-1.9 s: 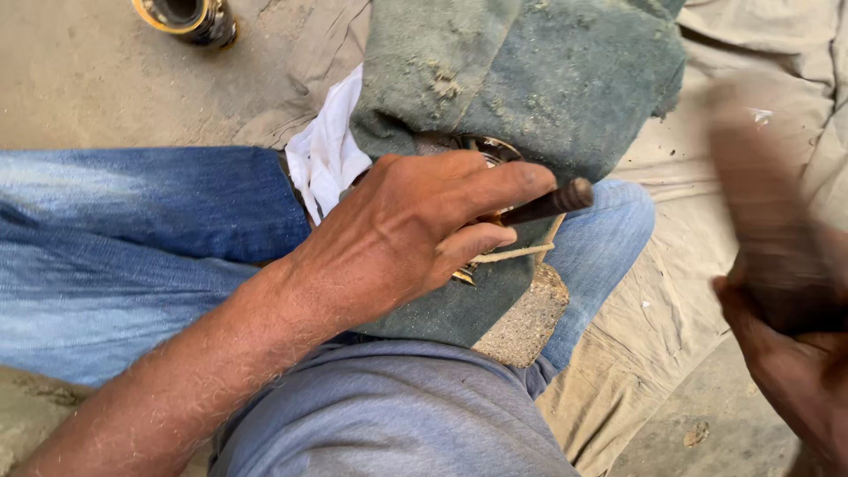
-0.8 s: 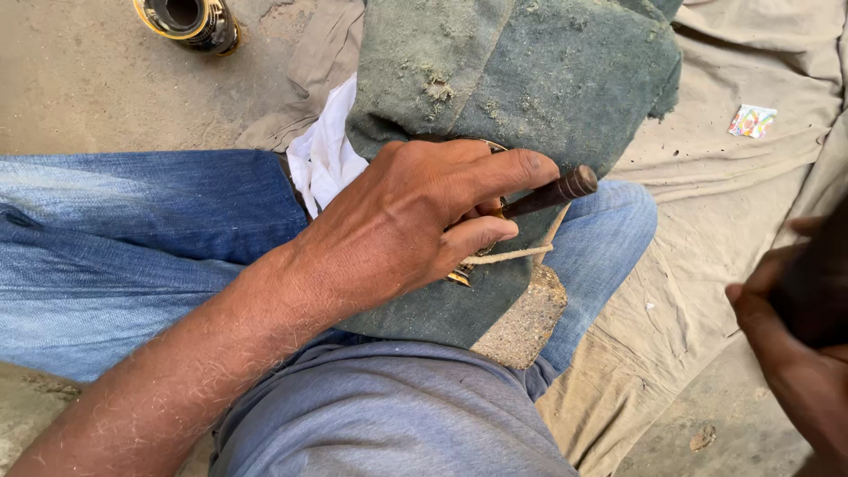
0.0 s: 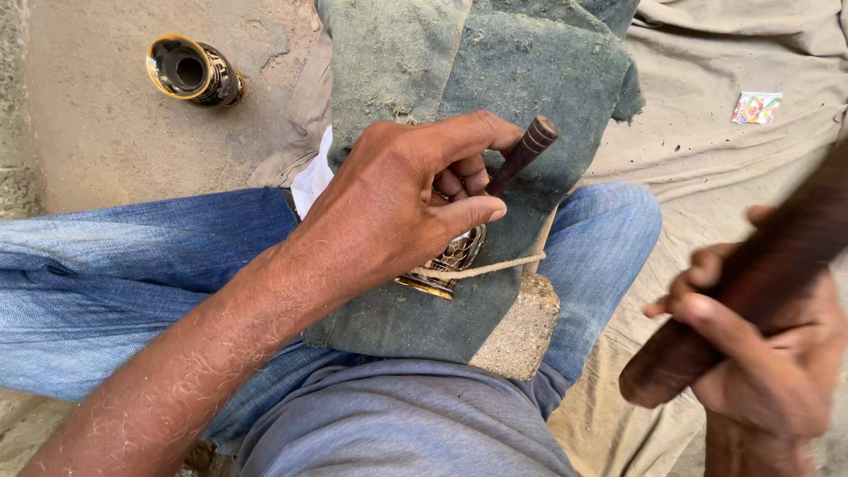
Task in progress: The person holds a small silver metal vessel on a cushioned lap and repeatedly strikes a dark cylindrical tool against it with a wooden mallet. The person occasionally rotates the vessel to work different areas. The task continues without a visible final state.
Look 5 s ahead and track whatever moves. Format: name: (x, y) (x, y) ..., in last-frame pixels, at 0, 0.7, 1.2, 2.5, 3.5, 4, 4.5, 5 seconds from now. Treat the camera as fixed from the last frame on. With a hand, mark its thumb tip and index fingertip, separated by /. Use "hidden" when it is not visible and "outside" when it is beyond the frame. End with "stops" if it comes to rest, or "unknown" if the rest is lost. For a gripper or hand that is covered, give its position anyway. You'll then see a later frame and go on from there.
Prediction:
wooden mallet stick: (755, 278) (678, 137) (656, 140) (670, 159) (667, 155) (672, 152) (675, 155) (623, 190)
dark cylindrical chisel: (519, 158) (517, 162) (512, 160) (517, 164) (517, 165) (517, 168) (517, 173) (517, 190)
small engraved silver vessel: (450, 241) (488, 242) (491, 245) (491, 246) (486, 247) (481, 248) (475, 250) (478, 257)
left hand: (501, 212)/(524, 149) (507, 212)/(512, 145) (507, 211)/(507, 155) (504, 212)/(509, 150) (506, 216)/(511, 146) (502, 217)/(514, 144) (499, 221)/(513, 145) (497, 228)/(511, 156)
right hand: (681, 295)/(736, 228) (711, 218)/(733, 133) (683, 214)/(689, 152) (691, 223)/(708, 141) (678, 237)/(706, 175) (680, 238)/(705, 162) (676, 240)/(699, 156) (657, 268)/(682, 178)

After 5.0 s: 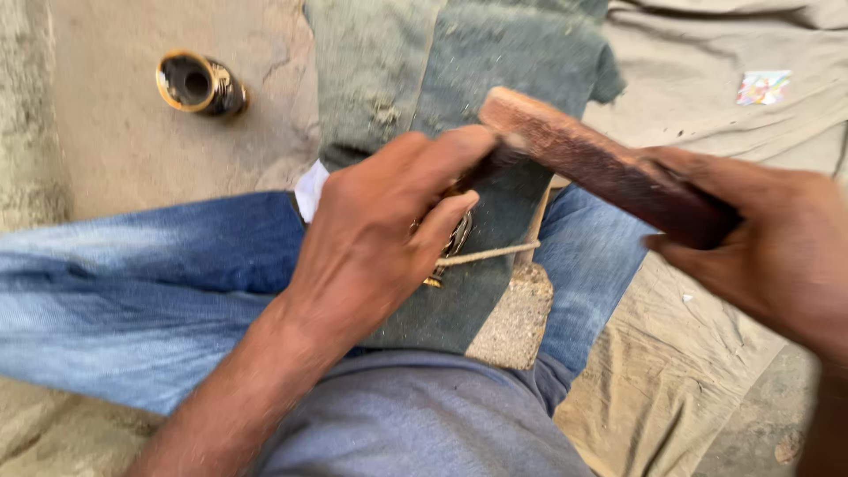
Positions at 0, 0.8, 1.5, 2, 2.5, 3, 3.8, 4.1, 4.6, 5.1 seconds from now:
wooden mallet stick: (610, 168) (509, 162) (688, 168) (808, 19) outside (750, 228) (740, 125) (658, 168) (753, 138) (759, 185)
dark cylindrical chisel: (488, 164) (402, 86) (419, 110) (423, 114) (424, 112) (476, 117) (526, 134) (521, 140) (520, 135) (513, 135)
small engraved silver vessel: (453, 232) (417, 223) (385, 205) (378, 204) (380, 203) (399, 214) (437, 220) (430, 223) (424, 221) (417, 221)
left hand: (473, 204)/(476, 131) (434, 128)/(419, 78) (413, 164)/(419, 103) (412, 166)/(422, 100) (416, 172)/(425, 104) (451, 169)/(468, 120) (502, 181)/(527, 116) (496, 184)/(522, 131) (493, 181)/(514, 121) (483, 173)/(506, 119)
right hand: (648, 246)/(667, 152) (457, 226)/(494, 179) (606, 193)/(667, 103) (771, 181)/(827, 163) (823, 182)/outside (739, 184)/(782, 160) (664, 235)/(681, 178) (651, 259)/(656, 221) (666, 231)/(685, 191) (674, 217)/(721, 151)

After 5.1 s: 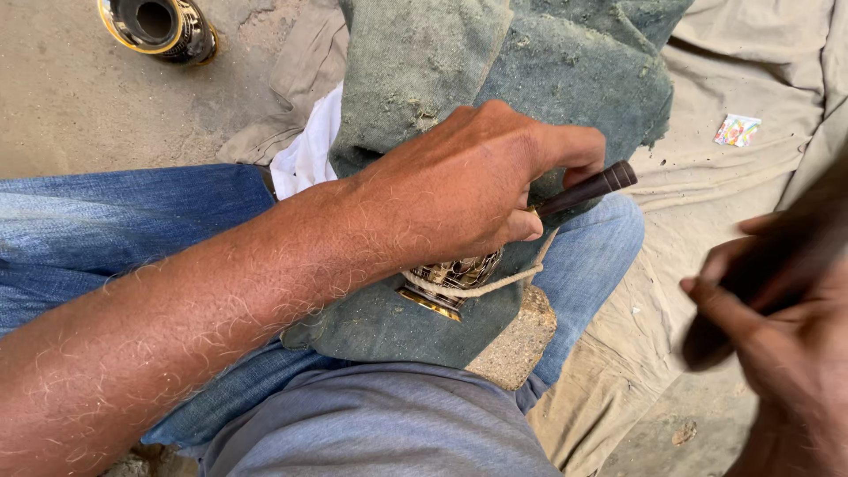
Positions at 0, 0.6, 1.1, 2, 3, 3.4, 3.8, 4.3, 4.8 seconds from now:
wooden mallet stick: (782, 265) (699, 213) (780, 212) (764, 251) (765, 202) (766, 200) (770, 198) (799, 200) (746, 229)
dark cylindrical chisel: (582, 192) (572, 195) (573, 190) (560, 186) (560, 181) (559, 180) (556, 175) stops
small engraved silver vessel: (457, 266) (443, 260) (442, 255) (439, 254) (440, 254) (441, 251) (440, 250) (436, 249) (431, 245)
left hand: (539, 226)/(577, 174) (523, 232)/(564, 178) (524, 230)/(571, 178) (518, 227)/(558, 178) (515, 226)/(560, 180) (512, 226)/(556, 177) (510, 222)/(555, 174) (506, 219)/(550, 158) (507, 224)/(556, 164)
right hand: (694, 279)/(749, 224) (678, 298)/(698, 269) (687, 295)/(728, 243) (681, 275)/(748, 226) (666, 282)/(720, 239) (669, 278)/(721, 233) (670, 271)/(727, 220) (679, 270)/(735, 233) (674, 289)/(725, 247)

